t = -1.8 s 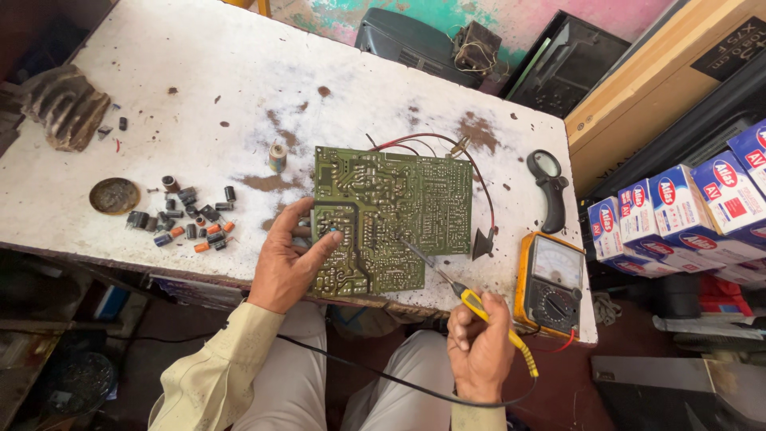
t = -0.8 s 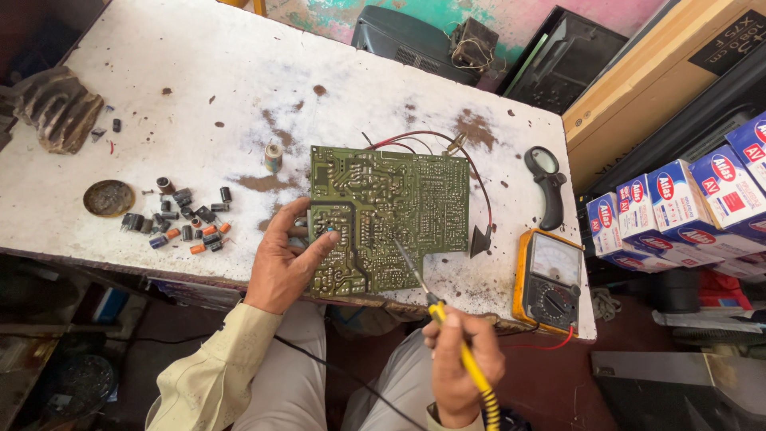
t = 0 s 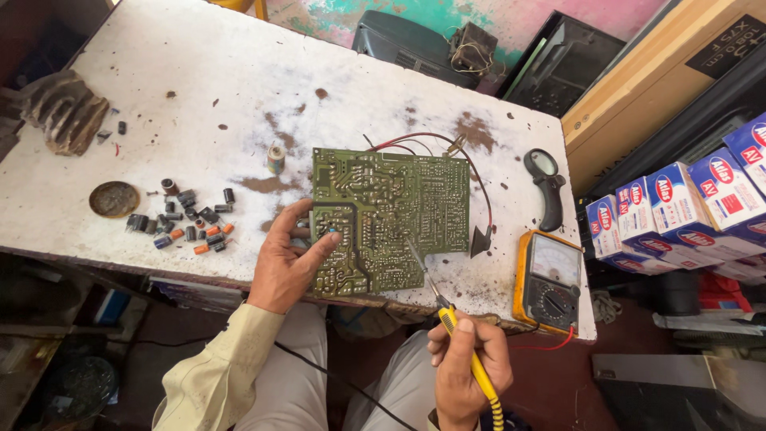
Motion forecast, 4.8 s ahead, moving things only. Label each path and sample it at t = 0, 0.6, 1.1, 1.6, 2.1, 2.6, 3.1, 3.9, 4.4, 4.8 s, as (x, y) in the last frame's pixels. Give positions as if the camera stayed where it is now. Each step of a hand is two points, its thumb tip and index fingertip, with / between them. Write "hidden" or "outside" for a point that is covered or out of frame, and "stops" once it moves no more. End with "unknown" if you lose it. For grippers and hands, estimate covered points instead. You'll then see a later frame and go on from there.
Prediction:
circuit board with wires: (384, 219) (386, 211) (386, 211) (386, 211) (387, 199) (460, 115) (374, 230) (365, 231) stops
yellow soldering iron: (452, 326) (407, 315) (56, 228) (24, 185) stops
left hand: (336, 238)/(315, 202) (325, 249)/(299, 217) (76, 253)/(72, 251) (209, 227)/(185, 201) (353, 190)/(347, 179) (433, 161)/(424, 104) (367, 304)/(401, 256) (385, 320)/(394, 275) (279, 363)/(261, 338) (295, 379)/(280, 356)
right hand: (467, 324)/(459, 319) (395, 319)/(407, 302) (218, 344)/(214, 302) (428, 296)/(435, 276) (475, 283)/(488, 263) (504, 318)/(514, 299) (481, 324)/(488, 309) (435, 328)/(441, 312) (409, 349)/(409, 345) (301, 294)/(312, 271)

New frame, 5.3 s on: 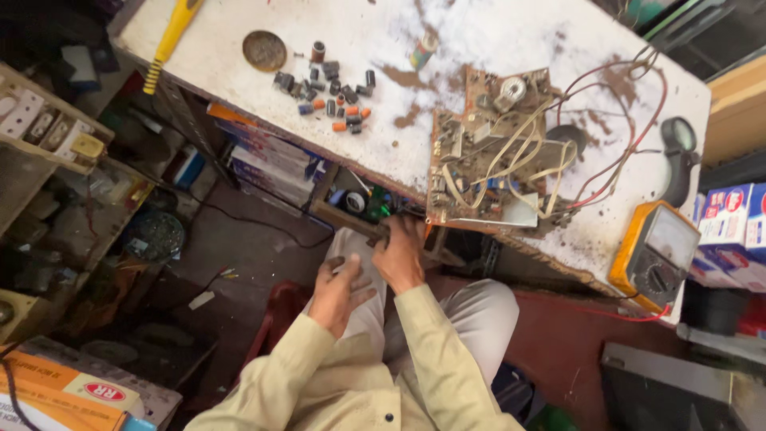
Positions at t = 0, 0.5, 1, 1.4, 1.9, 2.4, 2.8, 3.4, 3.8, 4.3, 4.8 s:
circuit board with wires: (497, 150) (497, 150) (497, 150) (497, 150) (497, 165) (476, 204) (478, 210) (481, 205) (475, 205) (474, 205) (469, 206)
red and black pliers: hidden hidden hidden (465, 318) (570, 334) (765, 282) (710, 179) (643, 152) (559, 187) (559, 209) (543, 204)
left hand: (355, 255)/(350, 253) (367, 243)/(365, 239) (365, 207)/(399, 214) (391, 199)/(407, 199) (467, 213)/(471, 209) (427, 274)/(425, 246) (453, 280)/(438, 256) (464, 271)/(446, 243) (465, 264)/(444, 238) stops
right hand: (382, 232)/(382, 213) (383, 192)/(398, 184) (413, 188)/(423, 177) (462, 331)/(460, 307) (534, 353)/(565, 295) (746, 292)/(718, 265) (751, 180)/(671, 165) (727, 114)/(645, 126) (555, 212)/(520, 172) (563, 219)/(521, 202) (537, 215)/(541, 220)

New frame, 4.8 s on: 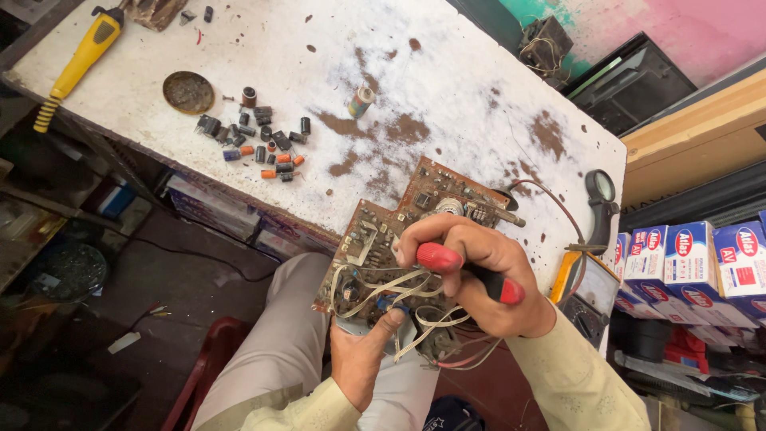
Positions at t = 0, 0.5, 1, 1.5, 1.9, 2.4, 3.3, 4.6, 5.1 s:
red and black pliers: (461, 268) (466, 274) (465, 278) (498, 299) (500, 282) (487, 271) (496, 275) (508, 270) hidden
left hand: (399, 313)/(383, 285) (398, 314)/(379, 285) (390, 311)/(372, 284) (376, 313)/(362, 290) (380, 313)/(363, 286) (385, 315)/(364, 291) (383, 313)/(361, 291) (384, 312)/(365, 288) (388, 294)/(382, 275)
right hand: (457, 277)/(457, 286) (463, 285)/(450, 288) (446, 258)/(461, 264) (499, 310)/(496, 314) (498, 291)/(529, 273) (476, 285)/(490, 285) (505, 290)/(530, 296) (534, 292)/(551, 295) outside

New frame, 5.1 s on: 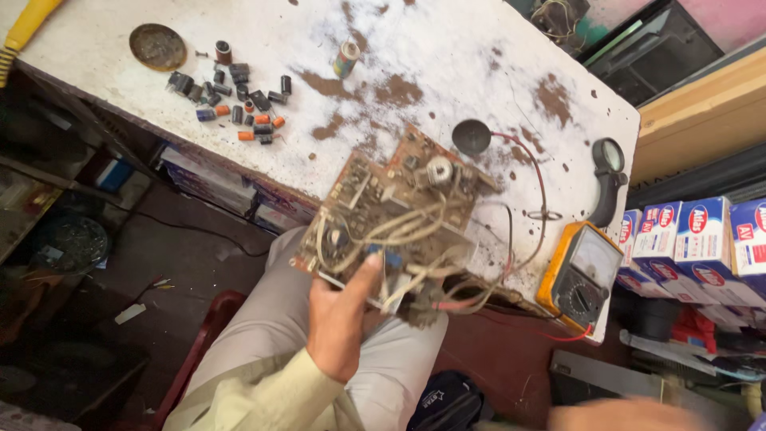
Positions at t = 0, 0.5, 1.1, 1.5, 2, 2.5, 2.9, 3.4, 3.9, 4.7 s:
circuit board with wires: (393, 221) (393, 166) (396, 174) (392, 175) (409, 199) (417, 177) (422, 174) (416, 174) stops
left hand: (375, 262)/(370, 244) (377, 221)/(392, 221) (374, 137)/(386, 129) (382, 144)/(379, 149) (391, 182)/(396, 183) (404, 165)/(409, 172) (406, 171)/(414, 170) (399, 174)/(410, 169) stops
right hand: (581, 421)/(587, 422) (355, 255)/(349, 225) (303, 219)/(302, 188) (389, 285)/(382, 270) (466, 249)/(469, 255) (501, 191)/(514, 195) (422, 214)/(422, 203) (403, 202)/(395, 212) (400, 202)/(389, 206) (400, 203)/(399, 188)

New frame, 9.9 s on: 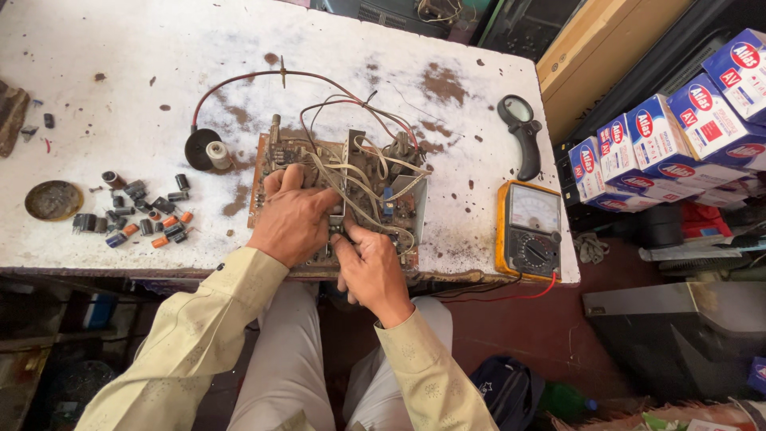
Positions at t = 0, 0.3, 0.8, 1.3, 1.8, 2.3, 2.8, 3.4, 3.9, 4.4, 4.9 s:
right hand: (334, 236)/(332, 219) (334, 237)/(333, 221) (334, 236)/(330, 219) (335, 236)/(333, 217) (335, 235)/(336, 206) (336, 235)/(335, 209) (341, 231)/(336, 208) (353, 209)/(354, 211) (352, 208)/(360, 215) (352, 212)/(358, 217) (357, 208)/(360, 210)

